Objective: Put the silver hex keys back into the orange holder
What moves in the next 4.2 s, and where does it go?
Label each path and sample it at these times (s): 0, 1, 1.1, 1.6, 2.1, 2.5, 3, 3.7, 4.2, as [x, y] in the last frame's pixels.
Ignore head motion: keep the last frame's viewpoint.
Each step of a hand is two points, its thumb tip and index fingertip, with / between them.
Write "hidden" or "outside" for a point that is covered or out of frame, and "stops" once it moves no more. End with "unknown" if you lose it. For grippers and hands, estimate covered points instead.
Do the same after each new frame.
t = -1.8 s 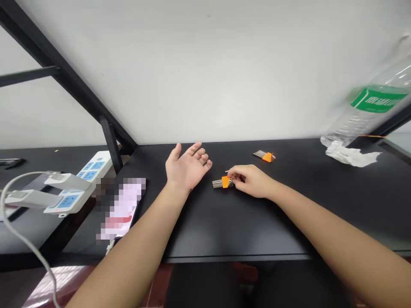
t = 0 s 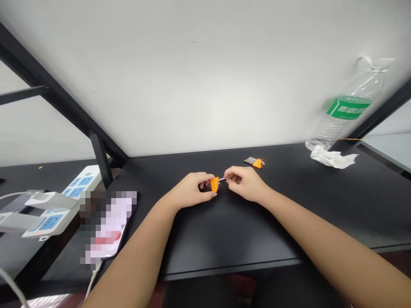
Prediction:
medium silver hex key: hidden hidden [215, 181] [221, 178] [225, 180] hidden hidden hidden hidden
left hand: [215, 194]/[216, 189] [215, 191]/[212, 187] [216, 191]/[213, 188] [215, 188]/[211, 182] [213, 189]/[215, 175] [215, 188]/[216, 178] [215, 190]/[211, 186] [217, 191]/[215, 182] [220, 192]/[216, 184]
right hand: [231, 183]/[226, 181] [230, 180]/[224, 178] [227, 181]/[221, 182] [232, 183]/[228, 181] [234, 180]/[228, 176] [227, 180]/[221, 178] [230, 186]/[231, 187] [234, 183]/[229, 181] [225, 189]/[224, 193]

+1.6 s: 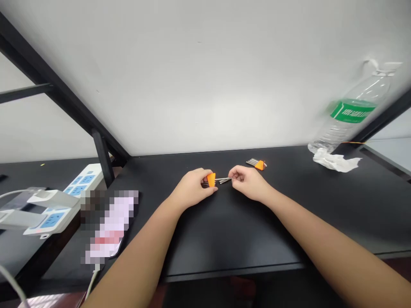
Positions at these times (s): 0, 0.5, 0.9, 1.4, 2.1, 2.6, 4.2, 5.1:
small silver hex key: hidden hidden hidden hidden hidden [221, 186] [228, 187] [230, 184]
right hand: [234, 184]/[230, 181] [236, 181]/[231, 176] [230, 180]/[224, 178] [233, 187]/[234, 188] [237, 183]/[231, 181] [227, 190]/[226, 194] [236, 183]/[230, 180] unknown

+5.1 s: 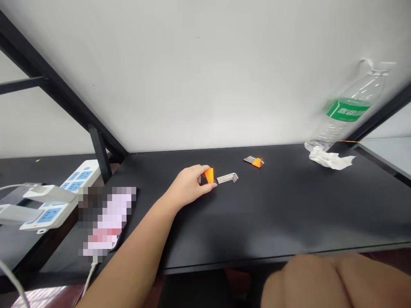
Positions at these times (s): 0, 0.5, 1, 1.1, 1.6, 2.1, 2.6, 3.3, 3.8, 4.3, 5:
orange hex key holder: [209, 175] [211, 175] [214, 179] [213, 180] [210, 179] [210, 176] [212, 178] [208, 177] [200, 160] [183, 154] [186, 155]
left hand: [214, 184]/[212, 174] [218, 186]/[212, 179] [218, 188]/[213, 183] [218, 189]/[213, 184] [215, 188]/[208, 184] [216, 185]/[210, 180] [218, 187]/[212, 181] [214, 186]/[209, 180] [199, 159]/[206, 160] [176, 148]/[190, 152] [180, 149]/[194, 153]

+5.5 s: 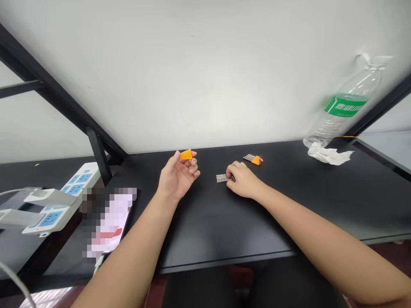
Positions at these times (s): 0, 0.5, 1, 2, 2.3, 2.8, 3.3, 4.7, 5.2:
orange hex key holder: [186, 155] [189, 156] [204, 170] [214, 177] [213, 177] [212, 175] [211, 174] [216, 180] [215, 179]
largest silver hex key: hidden [225, 174] [227, 163] [213, 171] [213, 170] [211, 169] [211, 167] [216, 173] [216, 172]
large silver hex key: hidden hidden hidden hidden [226, 176] [228, 167] [223, 168] [218, 175] [216, 175]
left hand: [179, 150]/[193, 153] [185, 151]/[196, 155] [213, 177]/[207, 166] [220, 187]/[218, 176] [220, 186]/[217, 174] [218, 184]/[216, 172] [217, 182]/[215, 170] [223, 189]/[218, 185] [221, 189]/[218, 180]
right hand: [231, 181]/[229, 180] [237, 174]/[235, 175] [239, 165]/[232, 165] [231, 172]/[227, 172] [236, 174]/[234, 178] [238, 170]/[234, 171] [234, 166]/[228, 170] [229, 179]/[222, 177] [235, 176]/[232, 178]

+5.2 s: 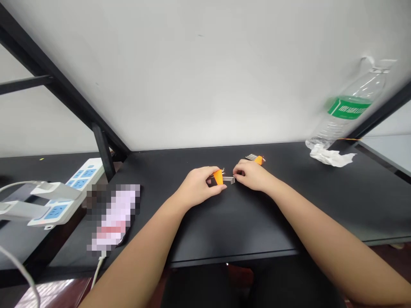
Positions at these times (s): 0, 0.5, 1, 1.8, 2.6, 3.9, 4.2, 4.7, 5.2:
orange hex key holder: [218, 177] [219, 177] [213, 169] [214, 173] [218, 176] [212, 170] [214, 171] [219, 176] [214, 172]
largest silver hex key: [219, 170] [219, 170] [212, 162] [214, 166] [218, 168] [212, 163] stops
large silver hex key: [219, 173] [219, 173] [213, 166] [214, 169] [218, 171] [212, 166] stops
medium silver hex key: [229, 178] [233, 175] [224, 168] [224, 171] [220, 174] [212, 168] stops
medium silver hex key: hidden hidden [227, 179] [227, 179] hidden [224, 171] [224, 169] [220, 176] [214, 172]
left hand: [224, 187]/[221, 178] [225, 188]/[222, 179] [220, 177]/[215, 169] [221, 182]/[218, 171] [225, 185]/[219, 180] [219, 177]/[215, 168] [220, 178]/[216, 168] [223, 184]/[220, 181] [221, 179]/[217, 167]
right hand: [237, 175]/[235, 177] [243, 179]/[241, 178] [236, 166]/[228, 169] [235, 171]/[226, 175] [230, 175]/[230, 179] [236, 168]/[229, 172] [235, 167]/[228, 172] [228, 180]/[225, 182] [236, 177]/[233, 181]

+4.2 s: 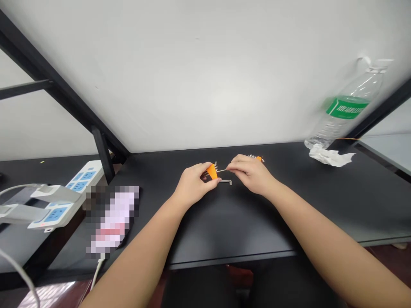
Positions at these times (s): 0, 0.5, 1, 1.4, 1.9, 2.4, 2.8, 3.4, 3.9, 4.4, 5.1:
medium silver hex key: [223, 170] [219, 178] [213, 174] [213, 173] [211, 172] [212, 173] [216, 177] [213, 173] stops
small silver hex key: [226, 181] [226, 180] [226, 180] [236, 178] [223, 171] [223, 174] [217, 178] [213, 176] stops
left hand: [219, 180]/[215, 169] [222, 185]/[219, 182] [219, 181]/[216, 169] [219, 180]/[215, 169] [217, 179]/[213, 170] [218, 181]/[214, 169] [221, 183]/[218, 174] [219, 181]/[214, 170] stops
right hand: [234, 168]/[226, 173] [227, 181]/[223, 183] [235, 178]/[233, 182] [246, 182]/[245, 182] [234, 172]/[231, 176] [234, 171]/[229, 177] [227, 180]/[225, 183] [234, 179]/[232, 182] [244, 181]/[241, 183] [238, 180]/[238, 184] [232, 171]/[229, 178]

